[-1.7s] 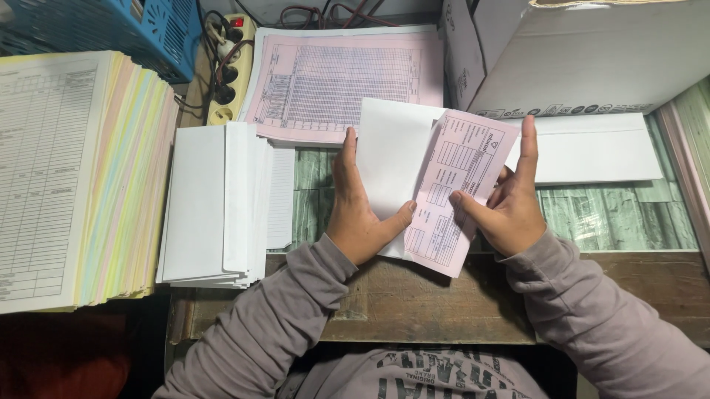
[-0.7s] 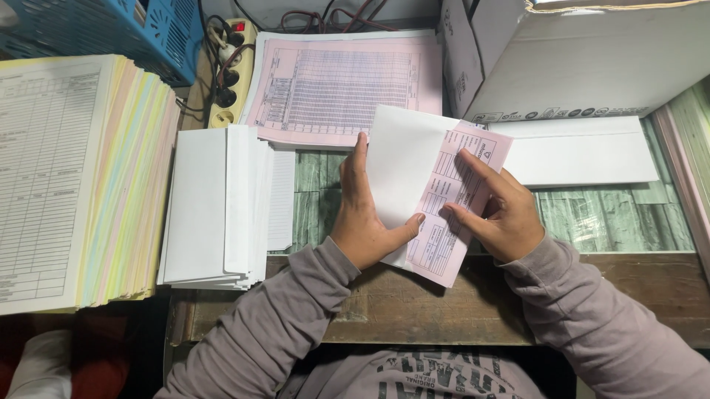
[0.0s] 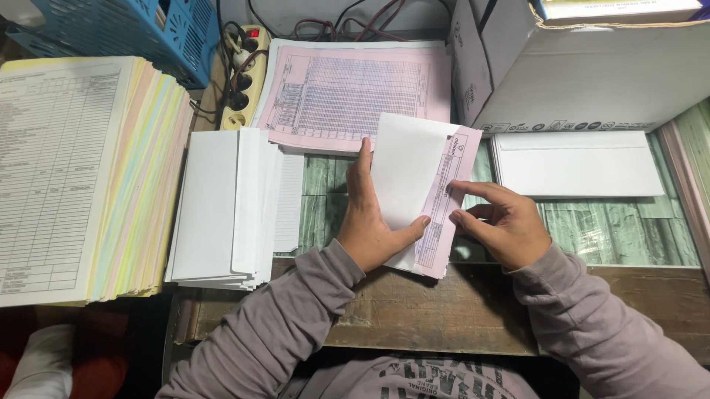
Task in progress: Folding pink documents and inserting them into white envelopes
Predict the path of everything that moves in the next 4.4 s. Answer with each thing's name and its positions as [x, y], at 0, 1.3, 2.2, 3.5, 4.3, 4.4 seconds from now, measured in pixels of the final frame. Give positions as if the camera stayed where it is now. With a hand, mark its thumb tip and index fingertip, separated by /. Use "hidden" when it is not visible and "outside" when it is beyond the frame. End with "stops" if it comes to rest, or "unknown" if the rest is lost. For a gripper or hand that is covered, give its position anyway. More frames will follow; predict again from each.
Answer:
white envelope: [410, 191] [424, 199] [411, 179] [214, 199] stops
left hand: [425, 220]/[362, 135] [403, 198]/[388, 159] [411, 242]/[393, 164] [389, 160]/[397, 140] [387, 143]/[376, 137] [378, 133]/[370, 128]
right hand: [456, 214]/[453, 181] [455, 206]/[474, 179] [445, 245]/[418, 205] [443, 247]/[415, 230] stops

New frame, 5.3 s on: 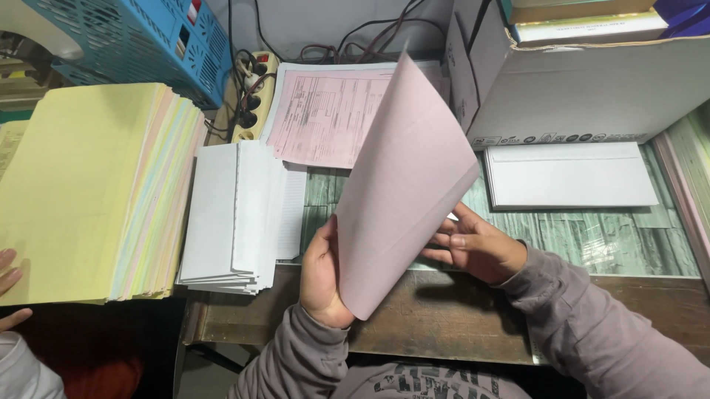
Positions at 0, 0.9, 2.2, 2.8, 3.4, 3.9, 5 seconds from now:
pink form with printed table: [402, 188] [391, 255] [389, 248] stops
left hand: [334, 216]/[356, 210] [299, 294]/[298, 283] [409, 228]/[408, 211] [419, 290]/[418, 209] [421, 284]/[417, 208] [422, 278]/[417, 208] [419, 256]/[410, 182]
right hand: [450, 242]/[429, 191] [479, 224]/[509, 153] [445, 271]/[434, 236] [445, 329]/[435, 248] [444, 306]/[446, 253] [431, 264]/[441, 214] [439, 227]/[443, 184]

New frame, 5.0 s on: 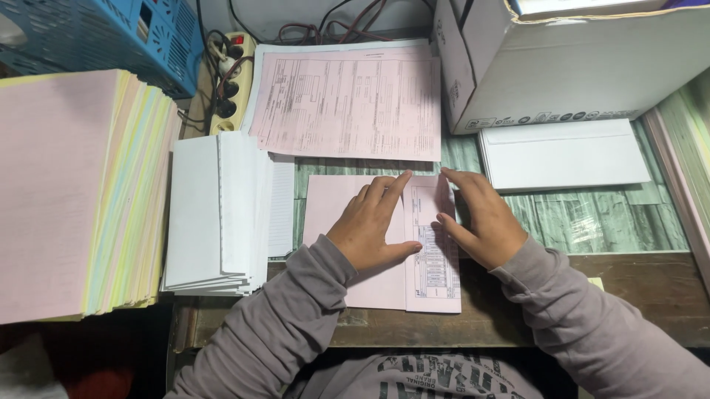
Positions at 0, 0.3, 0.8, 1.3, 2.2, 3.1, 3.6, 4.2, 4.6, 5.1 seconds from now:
pink form with printed table: [386, 243] [388, 242] [454, 206] [426, 235] [427, 241] [410, 244] [403, 241] stops
left hand: [421, 247]/[408, 171] [416, 226]/[398, 155] [306, 228]/[289, 146] [315, 208]/[336, 175] [399, 280]/[406, 216] [402, 264]/[393, 217] [383, 220]/[385, 171] [415, 298]/[408, 196] [413, 314]/[411, 199] [416, 317]/[414, 196]
right hand: [439, 216]/[441, 170] [449, 223]/[476, 153] [532, 250]/[544, 189] [492, 268]/[483, 271] [491, 231]/[476, 216] [445, 236]/[439, 208] [432, 249]/[430, 210] [442, 282]/[434, 211] [423, 243]/[426, 189] [424, 241]/[424, 183]

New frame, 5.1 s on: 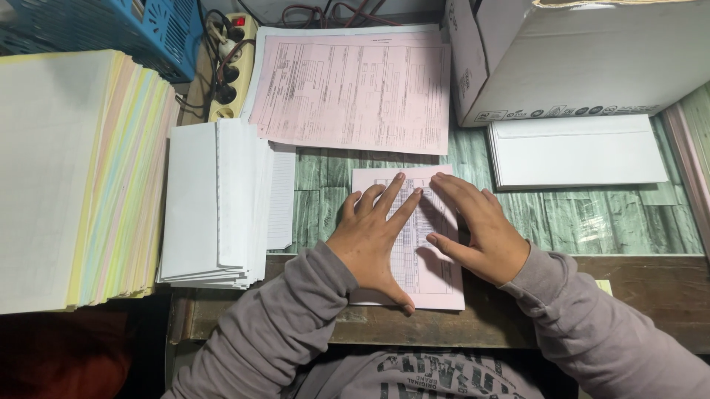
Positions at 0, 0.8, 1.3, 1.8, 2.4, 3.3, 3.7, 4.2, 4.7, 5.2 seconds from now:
pink form with printed table: [407, 236] [444, 216] [406, 251] [407, 254] [429, 256] [424, 254] [432, 249] [443, 313] stops
white envelope: [578, 150] [578, 150] [578, 150] [578, 150] [578, 150] [578, 150] [578, 150] [578, 150] [572, 148] [532, 140]
left hand: [416, 316]/[418, 191] [348, 168]/[367, 192] [382, 213]/[359, 211] [393, 195]/[375, 181] [408, 218]/[425, 189] [408, 313]/[422, 180] [423, 323]/[436, 192] [435, 308]/[435, 199] [444, 296]/[443, 196] [457, 270]/[454, 202]
right hand: [427, 238]/[429, 178] [483, 237]/[481, 239] [455, 255]/[440, 235] [439, 254]/[428, 225] [449, 250]/[451, 234] [438, 248]/[425, 220] [441, 247]/[427, 219] [565, 199]/[551, 145] [573, 188]/[563, 169] [561, 154]/[559, 149]

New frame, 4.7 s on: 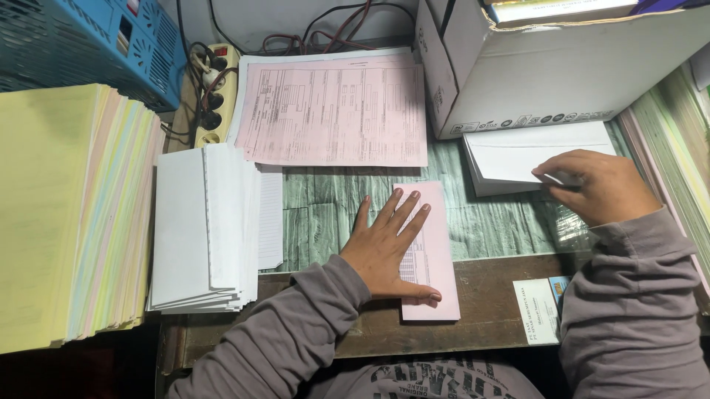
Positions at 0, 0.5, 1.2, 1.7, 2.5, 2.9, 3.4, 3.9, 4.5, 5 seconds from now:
white envelope: [541, 153] [503, 148] [415, 206] [415, 231] [417, 218] [421, 224] [423, 217] [420, 214] [416, 213] [376, 202]
left hand: [437, 302]/[428, 205] [447, 274]/[439, 210] [419, 217]/[423, 198] [418, 246]/[408, 216] [381, 197]/[365, 164] [394, 208]/[361, 155] [432, 258]/[367, 153] [427, 244]/[363, 143] [414, 240]/[362, 145] [366, 202]/[317, 138]
right hand: [547, 190]/[536, 173] [532, 159]/[529, 155] [440, 220]/[457, 155] [449, 223]/[424, 198] [437, 221]/[433, 204] [436, 234]/[434, 210] [421, 239]/[418, 219] [424, 242]/[418, 222] [433, 230]/[435, 205] [433, 233]/[420, 208]

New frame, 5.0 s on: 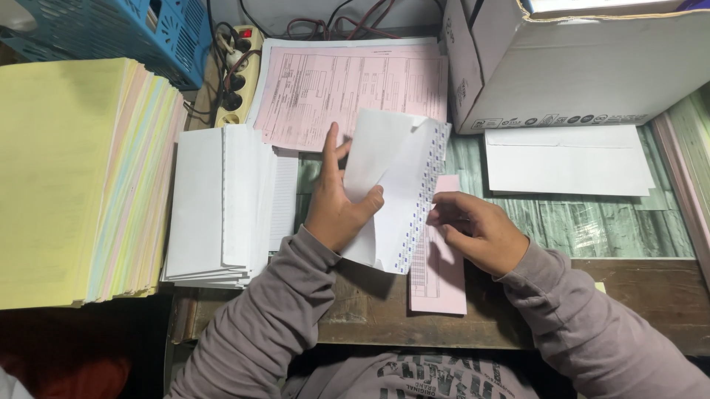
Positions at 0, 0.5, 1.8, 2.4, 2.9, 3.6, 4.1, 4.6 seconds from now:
pink form with printed table: [438, 248] [452, 249] [532, 226] [508, 178] [535, 187] [473, 184] [452, 192] [456, 198]
left hand: [379, 191]/[334, 124] [376, 187]/[328, 127] [379, 186]/[329, 126] [387, 187]/[334, 127] [391, 188]/[336, 128] [402, 199]/[342, 127] [410, 207]/[336, 128] [416, 210]/[337, 127]
right hand: [444, 228]/[433, 202] [435, 244]/[432, 229] [522, 203]/[500, 200] [554, 172]/[501, 138] [535, 205]/[489, 134] [459, 208]/[461, 182] [441, 221]/[516, 130] [445, 224]/[453, 162]

